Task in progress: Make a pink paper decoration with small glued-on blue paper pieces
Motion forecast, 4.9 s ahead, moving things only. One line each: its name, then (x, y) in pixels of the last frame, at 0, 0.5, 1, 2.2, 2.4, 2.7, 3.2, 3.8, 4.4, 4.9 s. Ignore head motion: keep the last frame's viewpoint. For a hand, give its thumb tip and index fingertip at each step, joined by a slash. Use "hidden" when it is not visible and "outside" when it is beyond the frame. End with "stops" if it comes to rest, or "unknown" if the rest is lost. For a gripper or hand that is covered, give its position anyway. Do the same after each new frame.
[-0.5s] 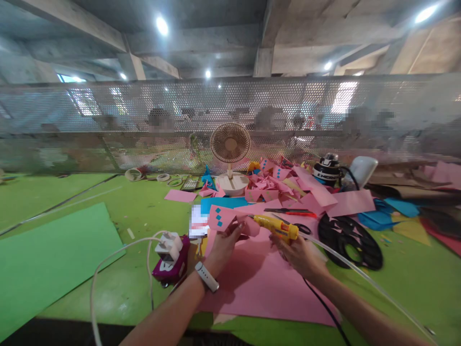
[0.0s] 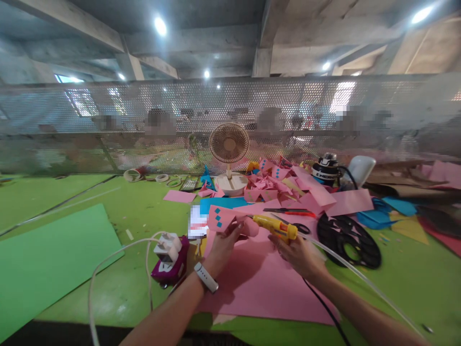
pink paper strip with blue diamonds: (231, 219) (230, 219) (230, 219) (224, 214) (222, 213) (220, 211) (214, 209) stops
yellow hot glue gun: (278, 228) (278, 227) (278, 228) (335, 227) (347, 237) (353, 243) (340, 235) stops
metal tweezers: (284, 245) (284, 245) (284, 245) (284, 245) (284, 245) (284, 245) (284, 245) (278, 221) (264, 204) (254, 208)
left hand: (243, 226)/(243, 219) (244, 226)/(244, 219) (244, 226)/(244, 219) (236, 218)/(233, 212) (233, 216)/(230, 212) (231, 216)/(228, 213) (225, 213)/(222, 210) (222, 212)/(218, 211) stops
right hand: (269, 239)/(271, 237) (268, 238)/(272, 239) (268, 238)/(270, 238) (329, 212)/(318, 223) (336, 225)/(335, 227) (344, 232)/(340, 228) (318, 237)/(318, 242) (286, 228)/(283, 222) (262, 201)/(261, 209) (254, 203)/(252, 212)

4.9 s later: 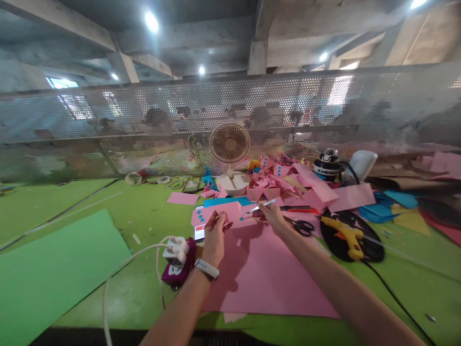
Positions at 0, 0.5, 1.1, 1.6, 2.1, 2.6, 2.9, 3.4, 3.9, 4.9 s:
pink paper strip with blue diamonds: (217, 212) (217, 213) (217, 215) (217, 216) (217, 216) (218, 216) (218, 216) (219, 217) (221, 217) (229, 219)
small blue paper diamond: (241, 218) (241, 218) (241, 218) (241, 218) (241, 218) (237, 217) (234, 218) (234, 221) (237, 217) (250, 233)
left hand: (225, 214)/(222, 213) (225, 214)/(222, 214) (226, 216)/(222, 218) (226, 216)/(221, 218) (225, 216)/(221, 218) (230, 217)/(227, 217) (235, 219)/(231, 214) (237, 219)/(233, 217) (236, 219)/(233, 216) (242, 224)/(241, 223)

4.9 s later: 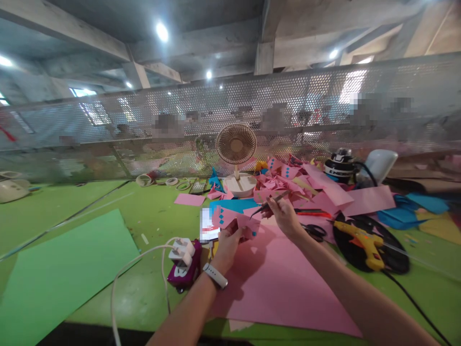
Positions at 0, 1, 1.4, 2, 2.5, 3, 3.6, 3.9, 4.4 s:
pink paper strip with blue diamonds: (235, 221) (228, 220) (229, 221) (244, 226) stops
metal tweezers: (267, 204) (276, 222) (276, 223) (280, 215) stops
small blue paper diamond: (254, 234) (254, 234) (260, 239) (261, 220) (264, 221) stops
left hand: (248, 226)/(247, 225) (242, 223)/(238, 225) (243, 222)/(238, 225) (258, 230)/(254, 225) (262, 232)/(259, 224) stops
right hand: (268, 199)/(265, 206) (275, 215)/(274, 224) (274, 216)/(273, 227) (286, 208)/(281, 215) (287, 208)/(278, 213) (287, 209)/(279, 214) (288, 210)/(282, 216) stops

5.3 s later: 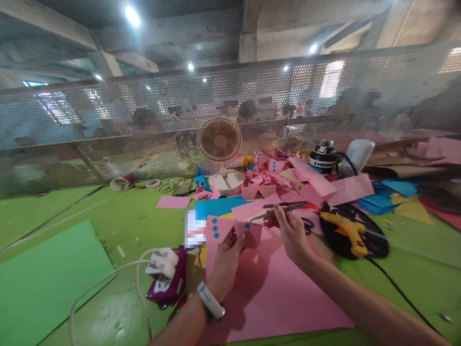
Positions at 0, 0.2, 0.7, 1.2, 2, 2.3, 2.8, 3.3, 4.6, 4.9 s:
metal tweezers: (269, 215) (269, 215) (269, 216) (269, 215) (267, 216) (267, 217) (267, 217) (273, 206) (263, 218) (263, 219)
right hand: (276, 208)/(269, 212) (275, 209)/(268, 211) (274, 210)/(269, 216) (275, 209)/(269, 212) (274, 211)/(267, 214) (273, 211)/(267, 214) (272, 211)/(266, 217) (274, 210)/(271, 204) (256, 228)/(256, 222) (257, 228)/(257, 222)

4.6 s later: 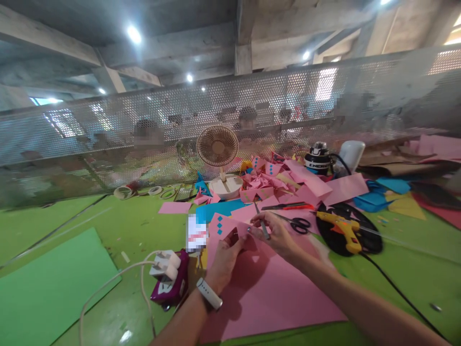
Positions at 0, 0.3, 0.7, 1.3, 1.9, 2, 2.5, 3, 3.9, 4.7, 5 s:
pink paper strip with blue diamonds: (233, 229) (233, 228) (230, 226) (214, 223) (212, 222) (212, 222) (206, 221) (213, 220) (215, 222) (219, 223) (221, 223)
yellow hot glue gun: (344, 227) (344, 227) (344, 227) (344, 227) (344, 227) (344, 227) (344, 227) (344, 227) (350, 222) (274, 223) (271, 230)
metal tweezers: (261, 219) (261, 220) (267, 213) (274, 221) stops
small blue paper diamond: (249, 229) (250, 229) (242, 224) (225, 215) (224, 214) (223, 214) (218, 214) (220, 214) (227, 219) (231, 218) (233, 220)
left hand: (248, 235)/(248, 229) (248, 235)/(248, 229) (237, 231)/(234, 229) (221, 224)/(218, 223) (220, 223)/(216, 222) (219, 223)/(215, 221) (213, 222)/(210, 219) (218, 220)/(216, 219) (227, 227)/(224, 223) (232, 228)/(227, 232) (235, 230)/(230, 233)
right hand: (253, 229)/(254, 223) (255, 228)/(255, 223) (268, 224)/(259, 214) (278, 220)/(269, 217) (296, 219)/(290, 214) (297, 220)/(292, 217) (298, 223)/(293, 220) (329, 215)/(338, 222) (350, 221)/(350, 227) (274, 235)/(270, 239) (265, 242)/(269, 249)

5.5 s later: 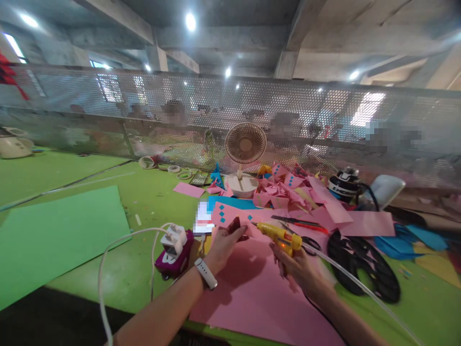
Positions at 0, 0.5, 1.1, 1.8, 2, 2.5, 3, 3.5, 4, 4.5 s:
pink paper strip with blue diamonds: (236, 217) (237, 217) (237, 216) (237, 217) (237, 217) (239, 219) (232, 214) (227, 211) (220, 207) (221, 207)
yellow hot glue gun: (283, 236) (283, 237) (283, 237) (283, 237) (283, 237) (283, 238) (345, 231) (362, 263) (356, 267) (356, 267)
metal tweezers: (282, 228) (282, 228) (282, 228) (282, 228) (282, 228) (282, 228) (282, 228) (282, 228) (282, 228) (287, 205)
small blue paper diamond: (250, 217) (250, 217) (250, 217) (250, 217) (250, 217) (252, 219) (247, 212) (241, 208) (234, 204) (234, 203)
left hand: (247, 227)/(244, 225) (247, 228)/(244, 225) (247, 228)/(245, 224) (246, 227)/(245, 224) (247, 228)/(245, 223) (249, 229)/(247, 221) (246, 224)/(242, 218) (239, 219)/(234, 217) (233, 215)/(229, 213) (233, 215)/(230, 213)
right hand: (272, 246)/(274, 255) (271, 246)/(276, 256) (271, 248)/(275, 255) (271, 248)/(271, 248) (271, 248)/(272, 249) (272, 249)/(271, 251) (329, 224)/(322, 225) (354, 261)/(350, 256) (297, 239)/(288, 235) (294, 200)/(288, 202)

